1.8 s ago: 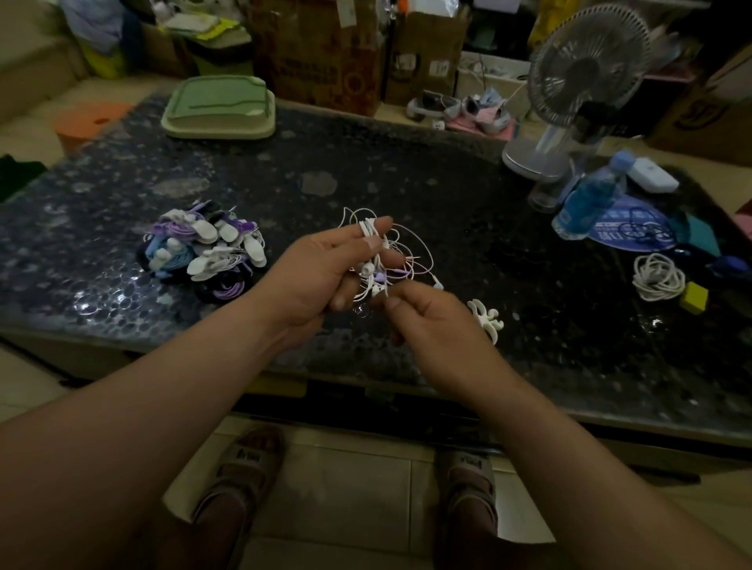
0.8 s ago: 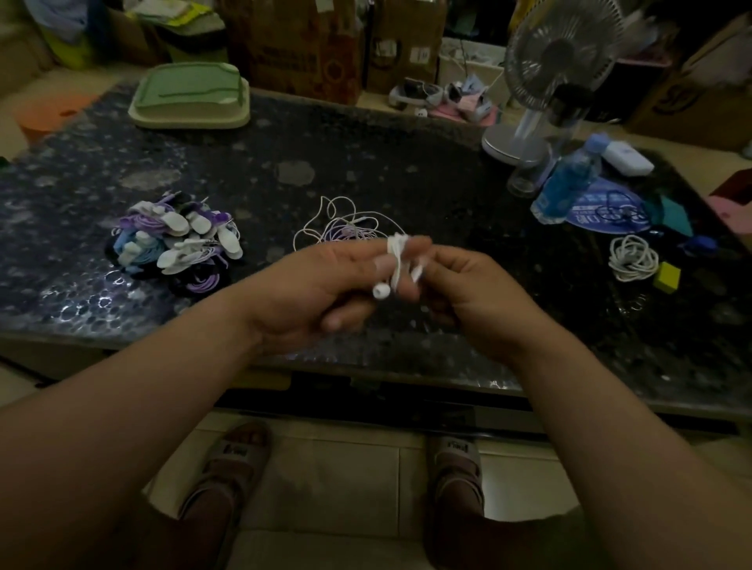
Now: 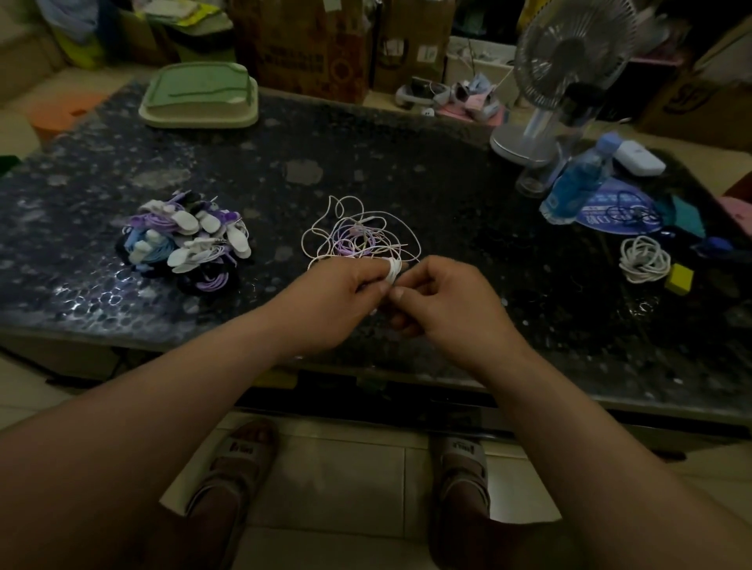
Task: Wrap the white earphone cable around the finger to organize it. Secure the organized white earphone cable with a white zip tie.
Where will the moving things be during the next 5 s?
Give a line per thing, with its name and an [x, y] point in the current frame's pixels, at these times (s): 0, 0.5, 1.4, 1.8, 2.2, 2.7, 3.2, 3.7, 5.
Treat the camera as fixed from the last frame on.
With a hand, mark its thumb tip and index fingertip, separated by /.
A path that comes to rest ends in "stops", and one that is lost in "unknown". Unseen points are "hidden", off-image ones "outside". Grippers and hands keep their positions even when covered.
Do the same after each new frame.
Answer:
white earphones: [394, 270] [396, 271] [400, 262] [406, 263] [407, 260] [414, 266] [424, 270] [434, 278] [434, 267]
white cable tie: [475, 309] [475, 309] [475, 309] [473, 297] [462, 265] [447, 284] [449, 299] [460, 302] [486, 277]
left hand: [386, 286]/[381, 304] [389, 266]/[396, 284] [391, 243]/[396, 262] [394, 245]/[397, 265] [398, 241]/[406, 261] [404, 246]/[412, 268] [421, 256]/[412, 283] [437, 278]/[426, 300] [424, 288]/[424, 292]
right hand: [393, 290]/[397, 293] [452, 235]/[438, 258] [524, 282]/[516, 291] [458, 313]/[472, 299] [456, 269]/[451, 260] [435, 276]/[435, 277] [431, 290]/[428, 289] [439, 296]/[434, 267] [440, 282]/[432, 223]

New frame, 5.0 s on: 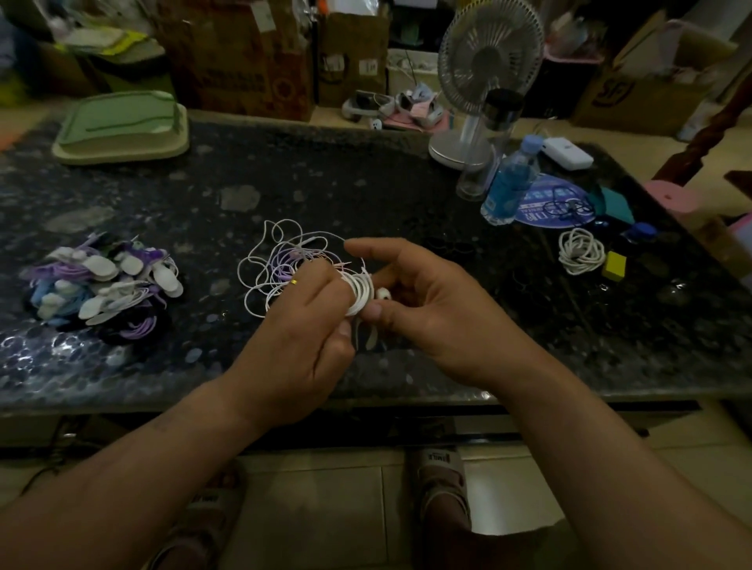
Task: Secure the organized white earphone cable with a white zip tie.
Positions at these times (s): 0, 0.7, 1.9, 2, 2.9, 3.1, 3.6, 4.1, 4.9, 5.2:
white earphones: [356, 291] [342, 301] [337, 307] [338, 308] [341, 317] [343, 302] [347, 325] [347, 341] [327, 338] [336, 338]
white cable tie: [378, 309] [363, 314] [339, 342] [339, 341] [352, 342] [353, 327] [365, 330] [360, 335] [351, 335] [356, 317]
left hand: [347, 315]/[352, 317] [328, 314]/[325, 323] [325, 308]/[317, 328] [324, 307]/[315, 328] [334, 317]/[322, 347] [339, 301]/[325, 333] [360, 348]/[352, 349] [355, 364]/[344, 358] [338, 350]/[336, 353] [342, 314]/[358, 329]
right hand: [364, 307]/[348, 246] [345, 319]/[331, 284] [342, 321]/[341, 298] [342, 321]/[339, 290] [351, 319]/[361, 314] [357, 302]/[363, 304] [354, 351]/[354, 325] [336, 355]/[341, 337] [334, 343]/[335, 343] [333, 316]/[342, 325]

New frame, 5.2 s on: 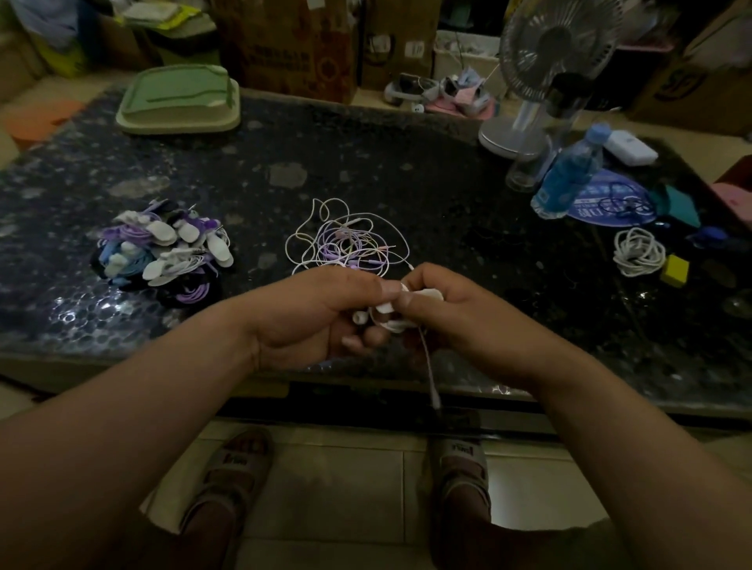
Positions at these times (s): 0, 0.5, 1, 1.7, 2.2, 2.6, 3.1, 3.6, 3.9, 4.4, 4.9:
white earphones: [390, 317] [400, 291] [396, 265] [391, 257] [376, 253] [386, 253] [378, 251] [366, 248] [353, 251] [368, 300] [372, 322]
white cable tie: [414, 299] [428, 281] [432, 270] [423, 259] [393, 262] [417, 257] [389, 255] [364, 240] [345, 243] [370, 293] [379, 306]
left hand: [399, 294]/[411, 311] [401, 291]/[411, 293] [393, 276]/[402, 272] [388, 268]/[401, 259] [377, 254]/[393, 252] [389, 258]/[392, 257] [366, 258]/[390, 253] [360, 238]/[384, 234] [340, 237]/[361, 243] [361, 295]/[363, 314] [395, 332]/[388, 332]
right hand: [391, 296]/[394, 306] [400, 285]/[404, 296] [396, 266]/[404, 278] [394, 249]/[396, 260] [379, 260]/[385, 254] [389, 258]/[391, 259] [382, 263]/[370, 244] [374, 252]/[355, 229] [382, 289]/[367, 291] [376, 303]/[376, 296] [382, 313]/[378, 305]

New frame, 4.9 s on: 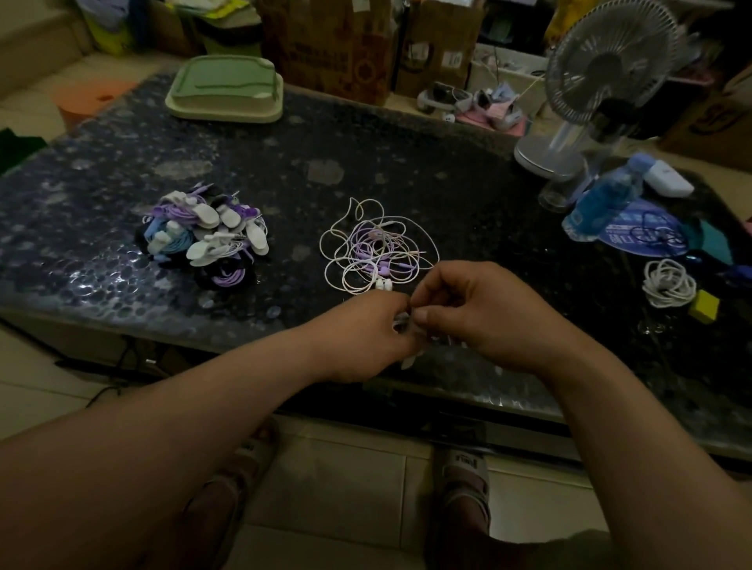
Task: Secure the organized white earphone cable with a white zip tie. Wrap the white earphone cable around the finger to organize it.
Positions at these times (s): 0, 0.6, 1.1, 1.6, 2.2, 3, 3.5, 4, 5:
white earphones: [407, 324] [428, 322] [404, 288] [406, 290] [411, 294] [386, 293] [309, 262] [213, 193] [232, 217]
white cable tie: [415, 309] [426, 326] [404, 272] [416, 282] [416, 279] [395, 276] [312, 252] [215, 182] [235, 212]
left hand: [428, 337]/[420, 335] [430, 330]/[450, 299] [417, 280]/[425, 251] [420, 308]/[428, 267] [409, 288]/[437, 282] [380, 277]/[396, 270] [274, 224]/[295, 242] [235, 255]/[251, 262] [326, 255]/[336, 244]
right hand: [418, 316]/[416, 308] [439, 291]/[437, 304] [426, 297]/[424, 291] [431, 305]/[425, 300] [420, 291]/[429, 285] [401, 284]/[404, 268] [337, 247]/[330, 249] [243, 184]/[239, 183] [422, 253]/[416, 250]

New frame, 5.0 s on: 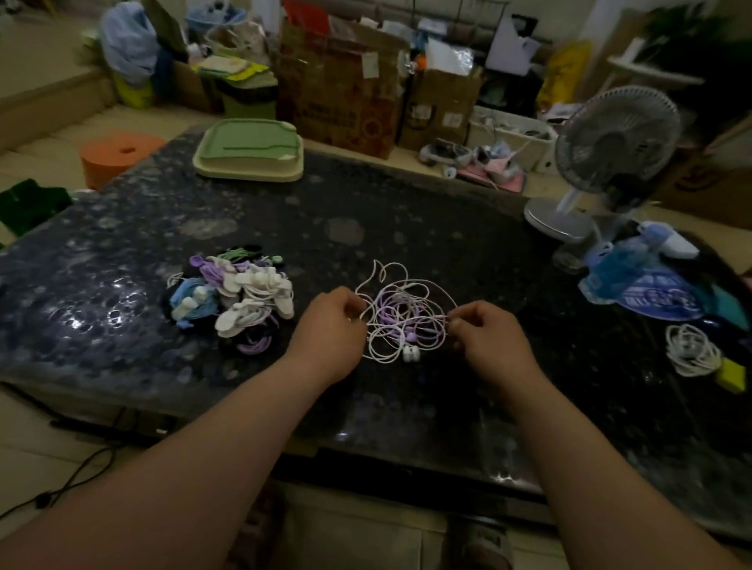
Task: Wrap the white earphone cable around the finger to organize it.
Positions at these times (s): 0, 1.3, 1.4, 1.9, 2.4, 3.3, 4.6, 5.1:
white earphones: [405, 323] [512, 311] [529, 327] [522, 339] [483, 338] [486, 349] [489, 367] [500, 338]
left hand: [357, 324]/[366, 312] [422, 303]/[427, 258] [455, 334]/[460, 271] [501, 299]/[478, 300] [463, 328]/[458, 355] [480, 333]/[476, 353] [474, 348]/[463, 367] [455, 325]/[444, 355]
right hand: [452, 322]/[446, 319] [546, 286]/[537, 304] [539, 286]/[543, 317] [526, 308]/[498, 324] [580, 293]/[562, 310] [495, 352]/[467, 354] [510, 313]/[478, 331] [537, 329]/[519, 363]

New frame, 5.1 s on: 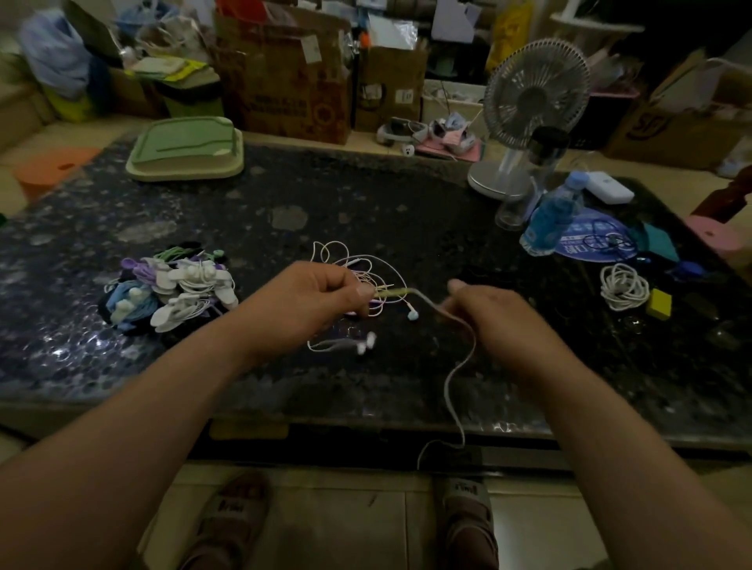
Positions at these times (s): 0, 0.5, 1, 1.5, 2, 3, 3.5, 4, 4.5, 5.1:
white earphones: [409, 293] [402, 299] [400, 296] [381, 308] [382, 320] [380, 303] [375, 294] [388, 328] [375, 292] [400, 351]
left hand: [367, 287]/[362, 316] [365, 283]/[354, 310] [364, 290]/[358, 314] [383, 323]/[382, 332] [377, 327]/[373, 338] [378, 299]/[395, 275] [370, 294]/[378, 248] [378, 347]/[404, 344] [377, 306]/[396, 267] [387, 373]/[421, 361]
right hand: [450, 281]/[439, 315] [424, 287]/[421, 331] [426, 270]/[430, 307] [372, 295]/[390, 339] [383, 316]/[390, 333] [392, 313]/[382, 326] [390, 324]/[377, 339] [387, 315]/[394, 318] [385, 317]/[371, 315] [399, 309]/[402, 312]

